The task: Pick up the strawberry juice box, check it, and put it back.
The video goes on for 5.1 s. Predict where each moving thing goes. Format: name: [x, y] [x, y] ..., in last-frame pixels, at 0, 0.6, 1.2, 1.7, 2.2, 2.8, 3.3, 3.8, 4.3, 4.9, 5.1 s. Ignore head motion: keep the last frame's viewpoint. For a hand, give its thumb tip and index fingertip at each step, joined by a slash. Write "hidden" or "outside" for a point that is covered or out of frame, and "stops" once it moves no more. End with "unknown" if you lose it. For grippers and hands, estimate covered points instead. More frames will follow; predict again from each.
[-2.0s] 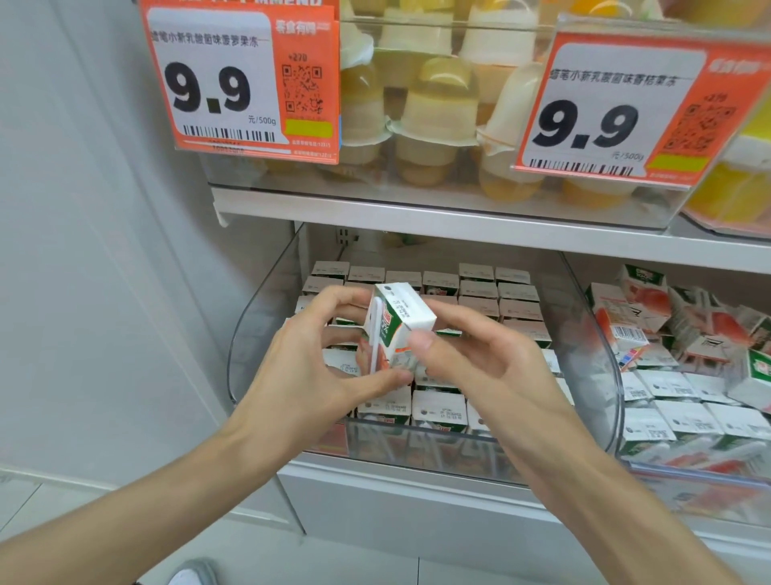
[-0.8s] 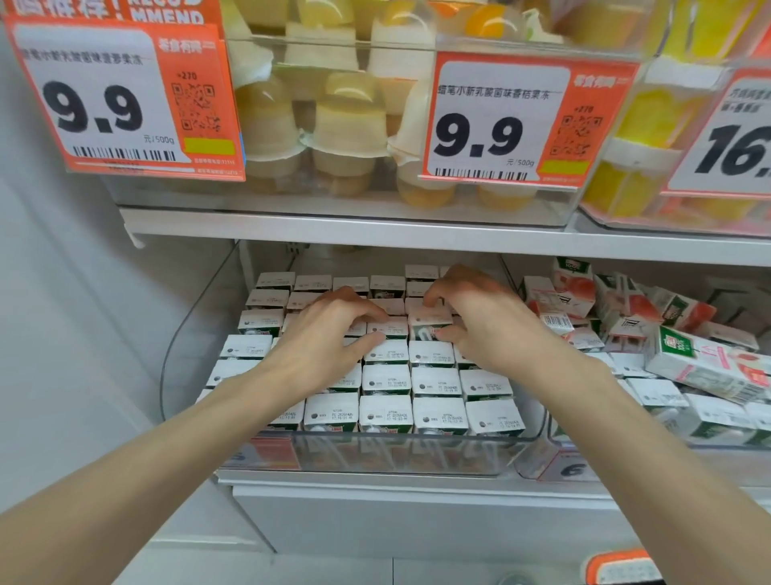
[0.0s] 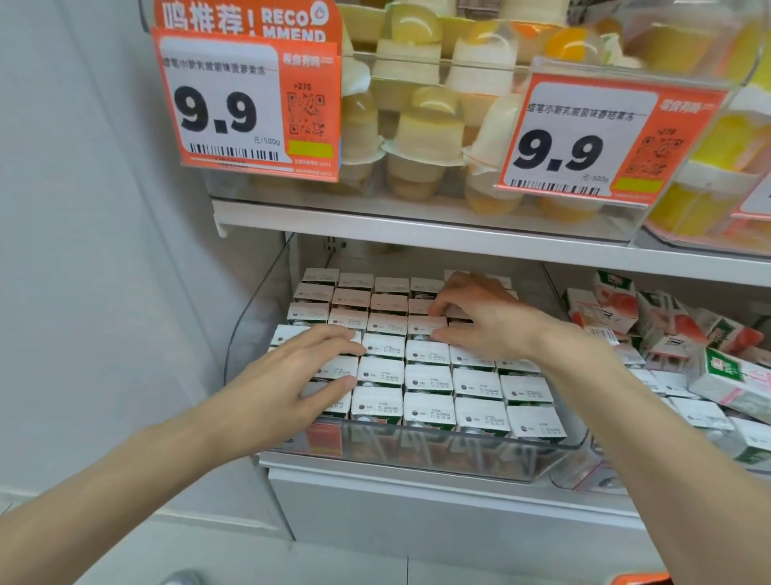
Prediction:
red apple-print juice box: [426, 326] [405, 351] [400, 359] [374, 360] [375, 361] [368, 357] [371, 356] [385, 361] [413, 350] [395, 340] [393, 344]
left hand: [355, 375]/[371, 347] [393, 367]/[404, 326] [380, 344]/[411, 327] [361, 350]/[397, 355] [348, 347]/[390, 355] [344, 345]/[384, 349] [355, 344]/[388, 354] [374, 356]/[366, 323] [393, 361]/[398, 328] [378, 346]/[400, 325] [369, 358]/[395, 325]
right hand: [431, 330]/[432, 316] [425, 336]/[420, 306] [429, 343]/[426, 340] [358, 395]/[378, 334] [360, 405]/[386, 328] [373, 382]/[384, 333] [375, 369]/[383, 335] [384, 379]/[392, 328] [432, 360]/[437, 332] [417, 347]/[420, 341] [417, 348]/[418, 346]

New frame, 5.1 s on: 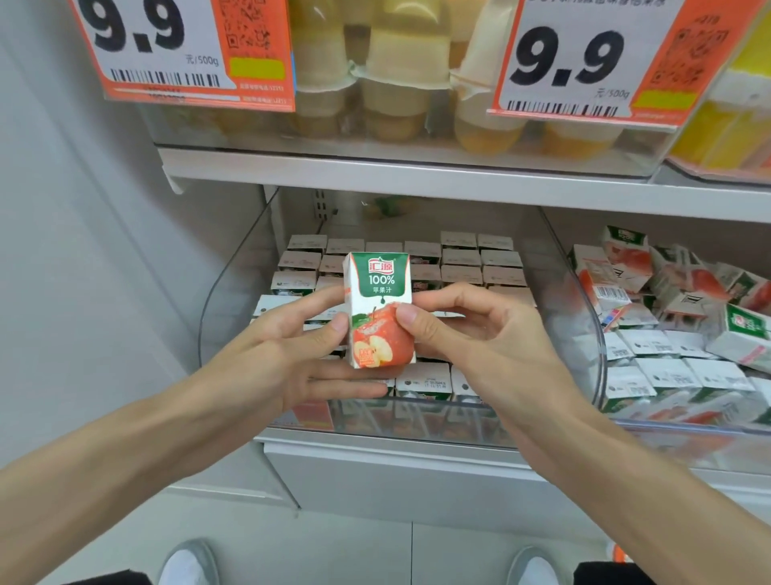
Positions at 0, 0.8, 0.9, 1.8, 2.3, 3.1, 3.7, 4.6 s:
red apple-print juice box: [379, 310] [368, 314] [366, 320] [375, 310] [371, 314] [390, 315] [364, 317] [388, 306]
left hand: [352, 325]/[382, 289] [359, 321]/[385, 299] [360, 322]/[378, 297] [351, 317]/[360, 291] [364, 325]/[381, 305] [364, 320]/[382, 292] [362, 299]/[381, 310] [372, 322]/[381, 297]
right hand: [405, 313]/[408, 311] [369, 345]/[373, 306] [370, 351]/[373, 305] [383, 337]/[381, 286] [378, 344]/[374, 293] [399, 309]/[398, 292] [373, 305]/[382, 263] [400, 306]/[372, 280]

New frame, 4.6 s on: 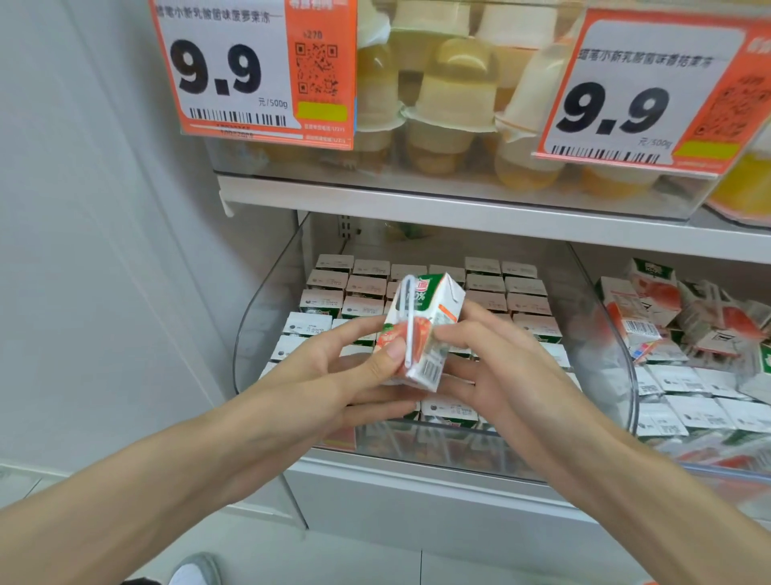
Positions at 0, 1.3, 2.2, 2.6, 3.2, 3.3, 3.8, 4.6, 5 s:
red apple-print juice box: [420, 330] [458, 301] hidden hidden [446, 318] [446, 318] hidden hidden hidden
red apple-print juice box: hidden [404, 313] [404, 313] [403, 313] [404, 289] [409, 292] [414, 334] [394, 328] [394, 333]
left hand: [406, 346]/[411, 320] [397, 316]/[408, 284] [369, 327]/[377, 294] [349, 344]/[362, 315] [363, 345]/[358, 289] [376, 336]/[353, 269] [388, 342]/[404, 321] [383, 332]/[404, 326] [377, 334]/[383, 320]
right hand: [433, 332]/[405, 304] [465, 297]/[466, 263] [417, 311]/[413, 300] [419, 318]/[412, 300] [424, 276]/[422, 256] [432, 269]/[427, 251] [439, 323]/[441, 314] [409, 339]/[400, 321] [411, 343]/[403, 319]

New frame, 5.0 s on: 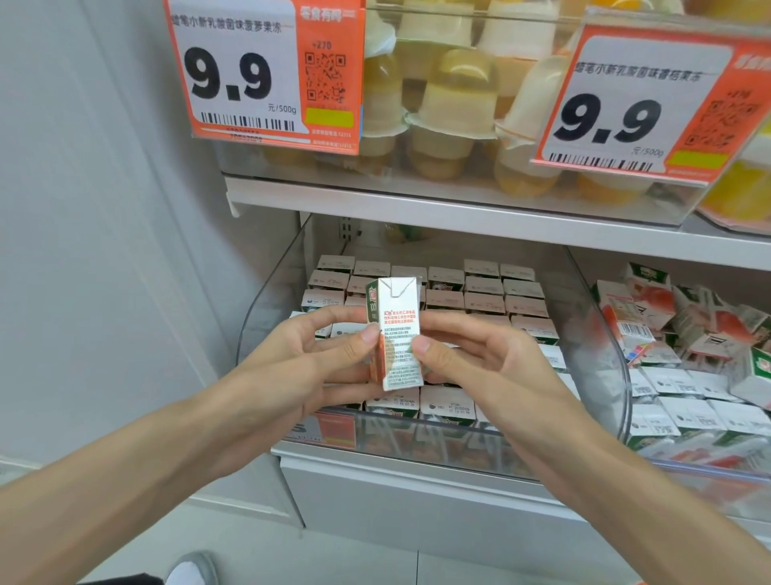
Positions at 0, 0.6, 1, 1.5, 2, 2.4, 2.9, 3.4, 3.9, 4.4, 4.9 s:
red apple-print juice box: [395, 333] [411, 339] [414, 336] [409, 338] [402, 340] [412, 330] [410, 331] [422, 338] [399, 319] [390, 322] [406, 329]
left hand: [378, 333]/[384, 320] [381, 347]/[389, 318] [384, 343]/[393, 319] [396, 340]/[418, 322] [395, 352]/[383, 321] [394, 362]/[403, 314] [388, 357]/[398, 310] [392, 310]/[410, 323] [388, 339]/[384, 307] [378, 335]/[389, 306] [397, 338]/[384, 312]
right hand: [411, 343]/[404, 319] [421, 343]/[413, 312] [430, 339]/[435, 310] [423, 337]/[409, 322] [414, 342]/[405, 325] [423, 363]/[420, 317] [454, 314]/[420, 303] [447, 313]/[428, 308] [423, 344]/[416, 311] [428, 332]/[411, 306] [427, 330]/[409, 333]

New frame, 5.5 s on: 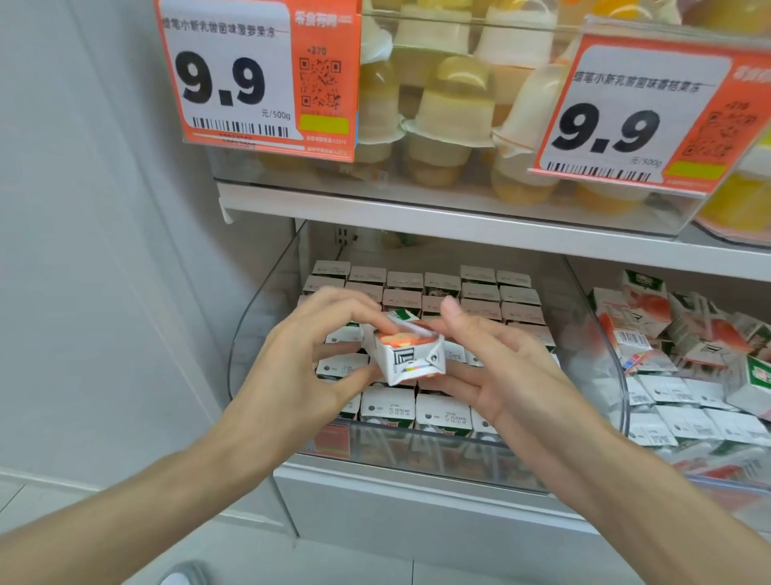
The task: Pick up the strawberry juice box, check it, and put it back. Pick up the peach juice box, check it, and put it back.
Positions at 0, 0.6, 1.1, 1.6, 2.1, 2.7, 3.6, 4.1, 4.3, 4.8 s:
red apple-print juice box: [405, 350] [394, 339] [405, 291] [398, 310] [399, 314] hidden hidden hidden hidden hidden
peach juice box with yellow-orange fruit print: hidden hidden [355, 313] [355, 313] [355, 313] [355, 315] [401, 332] [404, 337] [405, 329] [397, 341]
left hand: [383, 373]/[397, 334] [394, 351]/[390, 283] [337, 370]/[349, 319] [334, 367]/[348, 322] [329, 359]/[337, 312] [331, 363]/[330, 308] [378, 346]/[392, 308] [378, 334]/[394, 316] [373, 332]/[391, 310] [382, 341]/[395, 316]
right hand: [442, 312]/[414, 334] [403, 339]/[403, 303] [415, 285]/[423, 260] [412, 318]/[405, 303] [378, 316]/[380, 302] [360, 325]/[364, 303] [428, 325]/[426, 288] [431, 342]/[434, 322] [431, 330]/[429, 323] [396, 361]/[404, 332]

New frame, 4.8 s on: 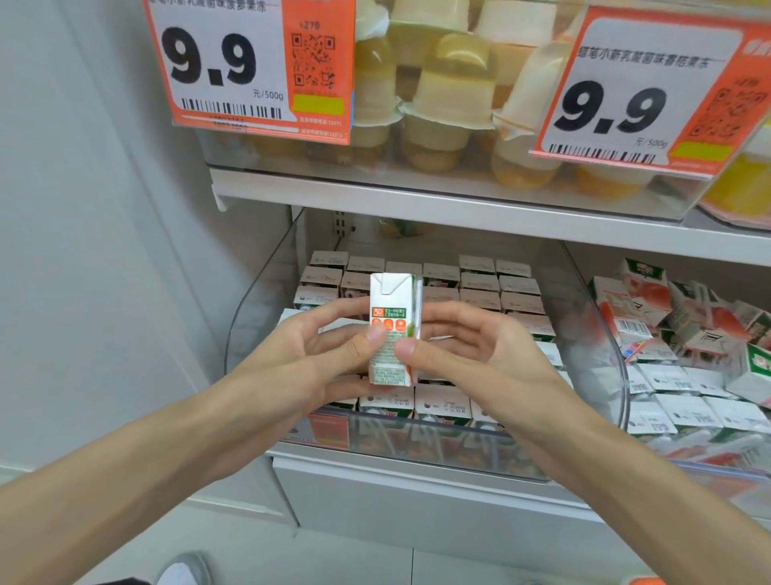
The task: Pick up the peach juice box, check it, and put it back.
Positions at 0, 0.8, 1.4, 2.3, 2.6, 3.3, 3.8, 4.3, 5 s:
peach juice box with yellow-orange fruit print: [395, 329] [396, 341] [399, 321] [392, 337] [402, 327] [398, 310] [411, 322] [406, 323] [399, 318]
left hand: [380, 331]/[394, 306] [376, 325]/[374, 323] [371, 326]/[380, 312] [381, 326]/[376, 326] [375, 336]/[382, 310] [387, 329]/[388, 287] [376, 319]/[391, 280] [372, 315]/[387, 301] [384, 357]/[386, 296]
right hand: [395, 350]/[402, 321] [389, 359]/[392, 321] [414, 339]/[417, 315] [397, 348]/[390, 324] [417, 334]/[410, 302] [411, 332]/[408, 280] [437, 297]/[413, 298] [438, 304]/[411, 297] [409, 348]/[406, 287]

